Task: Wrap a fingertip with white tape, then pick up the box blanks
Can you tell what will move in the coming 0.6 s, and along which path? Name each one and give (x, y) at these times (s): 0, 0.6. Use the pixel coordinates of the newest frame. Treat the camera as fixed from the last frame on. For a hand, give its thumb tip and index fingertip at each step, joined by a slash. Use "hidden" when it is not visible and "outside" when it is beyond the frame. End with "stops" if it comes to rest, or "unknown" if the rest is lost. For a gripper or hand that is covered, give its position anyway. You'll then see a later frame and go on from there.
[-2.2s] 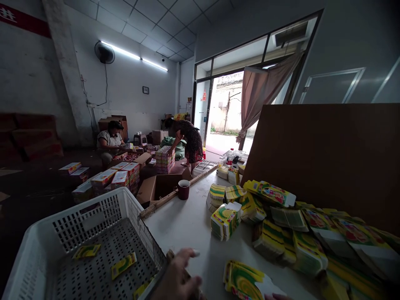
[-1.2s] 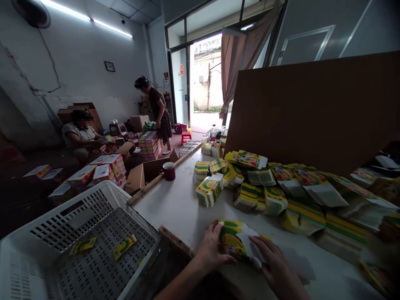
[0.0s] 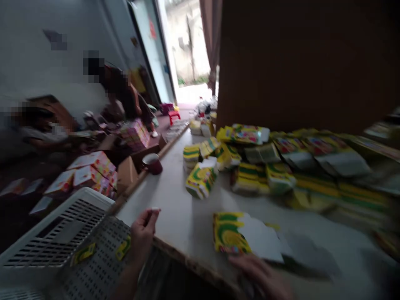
left hand: (159, 214)/(159, 215) (234, 266)/(212, 214)
right hand: (245, 265)/(230, 250) (260, 257)/(243, 234)

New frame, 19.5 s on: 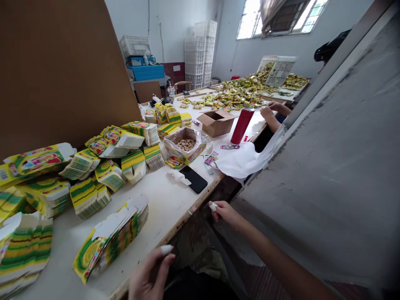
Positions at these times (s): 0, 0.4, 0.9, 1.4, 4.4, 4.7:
strip of white tape: (213, 206) (202, 215) (200, 219) (198, 219) (164, 224) (164, 224)
right hand: (208, 201)/(215, 215) (200, 213)/(213, 222) (196, 215)/(207, 226) (198, 219)/(199, 226) unknown

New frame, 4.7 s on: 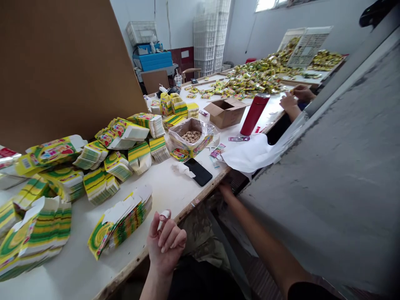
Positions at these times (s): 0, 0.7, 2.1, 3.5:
strip of white tape: (165, 215) (175, 217) (137, 234) (155, 250)
left hand: (163, 214)/(161, 222) (170, 214)/(174, 221) (120, 234)/(132, 247) (122, 265)/(151, 262)

